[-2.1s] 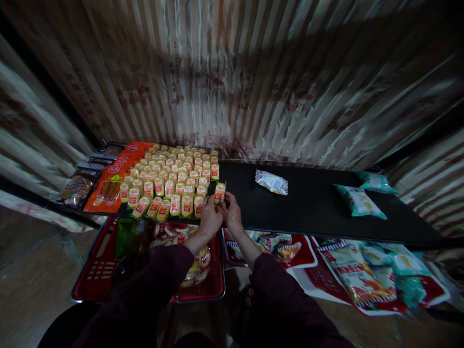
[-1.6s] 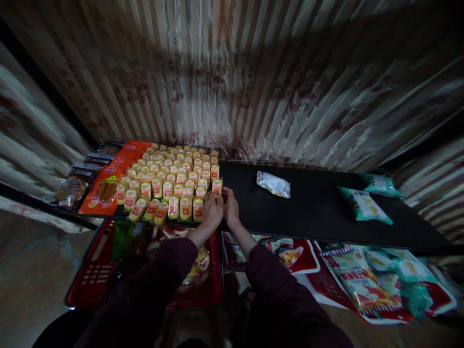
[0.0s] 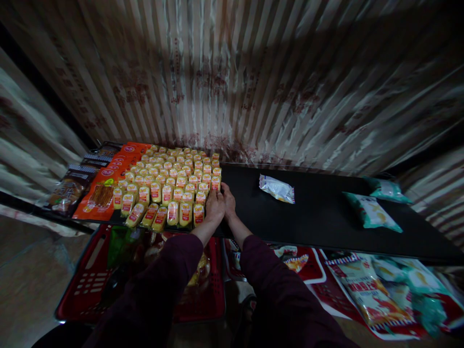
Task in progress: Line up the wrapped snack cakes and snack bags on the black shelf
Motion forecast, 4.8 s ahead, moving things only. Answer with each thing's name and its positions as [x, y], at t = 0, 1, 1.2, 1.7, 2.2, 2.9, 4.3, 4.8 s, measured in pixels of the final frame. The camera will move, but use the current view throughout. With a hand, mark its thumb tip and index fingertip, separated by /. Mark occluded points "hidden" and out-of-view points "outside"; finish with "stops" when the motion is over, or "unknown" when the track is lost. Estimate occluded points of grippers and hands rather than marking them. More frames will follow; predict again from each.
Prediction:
left hand: [219, 193]/[218, 190] [218, 191]/[218, 188] [219, 191]/[218, 188] [218, 193]/[217, 188] [218, 195]/[217, 190] [213, 223]/[216, 217] unknown
right hand: [219, 193]/[219, 183] [218, 188]/[222, 179] [218, 186]/[221, 177] [217, 185]/[221, 177] [219, 189]/[224, 181] [215, 226]/[211, 214] [197, 259]/[190, 242] [192, 259]/[187, 244]

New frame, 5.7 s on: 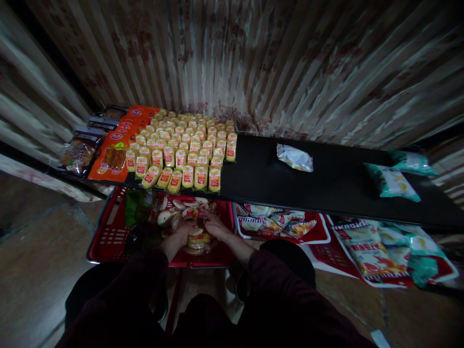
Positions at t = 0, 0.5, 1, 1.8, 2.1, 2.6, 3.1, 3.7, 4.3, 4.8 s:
left hand: [197, 223]/[193, 218] [199, 226]/[195, 219] [203, 230]/[198, 212] stops
right hand: [202, 224]/[196, 210] [207, 217]/[204, 210] stops

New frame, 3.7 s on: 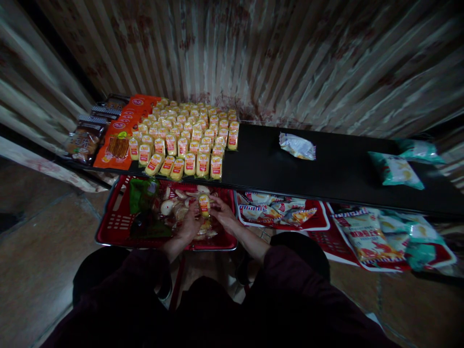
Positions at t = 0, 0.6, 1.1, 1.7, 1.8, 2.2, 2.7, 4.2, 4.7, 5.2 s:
yellow wrapped snack cake with red label: [204, 205] [205, 205] [205, 204] [205, 203] [205, 203] [201, 204] [203, 208] [207, 203] [214, 208] [228, 201]
left hand: [204, 218]/[199, 201] [204, 219]/[200, 200] [204, 219]/[200, 199] [207, 218]/[204, 202] [206, 215]/[204, 202] [204, 212]/[201, 204] [202, 211]/[199, 208] [207, 216]/[205, 204] [210, 219]/[208, 206] [218, 210]/[222, 201]
right hand: [208, 211]/[207, 198] [208, 210]/[207, 198] [208, 210]/[208, 198] [208, 208]/[209, 197] [207, 207]/[208, 198] [209, 205]/[206, 198] [210, 208]/[205, 203] [209, 212]/[207, 207] [216, 214]/[213, 208] [230, 210]/[227, 200]

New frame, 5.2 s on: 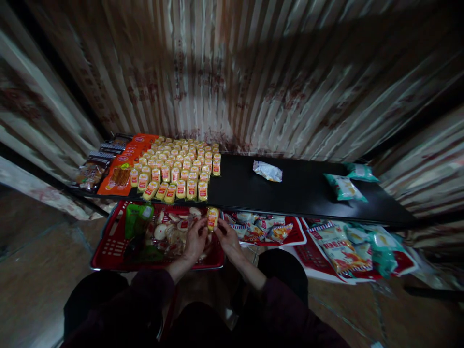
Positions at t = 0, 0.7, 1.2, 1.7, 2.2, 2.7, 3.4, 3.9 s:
yellow wrapped snack cake with red label: [212, 219] [222, 186] [221, 175] [218, 172] [217, 170] [216, 170] [216, 172] [215, 174]
left hand: [205, 229]/[208, 220] [219, 199]/[220, 189] [223, 186]/[220, 178] [221, 180]/[220, 175] [220, 178]/[218, 174] [220, 177]/[218, 174] [221, 182]/[219, 177] [215, 197]/[219, 190]
right hand: [215, 227]/[213, 219] [224, 193]/[224, 188] [222, 183]/[221, 178] [220, 180]/[218, 175] [220, 180]/[217, 174] [221, 180]/[219, 174] [221, 182]/[221, 177] [217, 194]/[216, 188]

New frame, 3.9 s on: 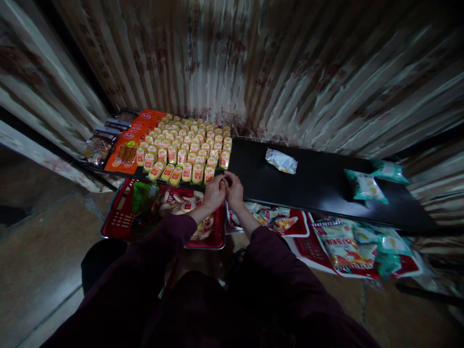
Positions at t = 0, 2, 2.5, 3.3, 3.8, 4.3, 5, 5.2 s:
yellow wrapped snack cake with red label: hidden [204, 206] [203, 210] [203, 218] [203, 216] [203, 218] stops
left hand: [221, 184]/[226, 177] [201, 218]/[203, 209] [197, 218]/[201, 210] [201, 220]/[201, 212] [198, 220]/[203, 215] [200, 222]/[202, 216] [203, 226]/[202, 216] [204, 224]/[203, 216]

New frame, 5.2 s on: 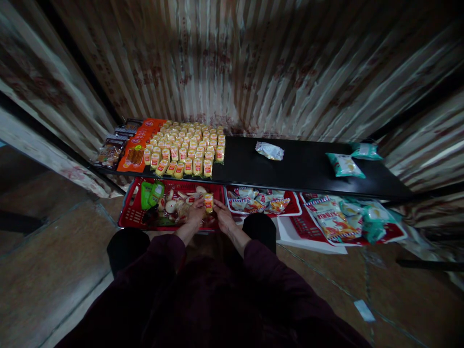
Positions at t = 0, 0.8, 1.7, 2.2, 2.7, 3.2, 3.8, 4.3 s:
yellow wrapped snack cake with red label: [209, 203] [221, 182] [223, 173] [223, 167] [222, 164] stops
left hand: [208, 208]/[207, 201] [219, 188]/[221, 179] [221, 180]/[224, 174] [223, 177]/[224, 169] [222, 170]/[224, 166] [223, 167]/[223, 165] stops
right hand: [212, 204]/[211, 199] [226, 185]/[225, 178] [228, 175]/[227, 169] [226, 171]/[224, 165] [224, 168]/[223, 162] stops

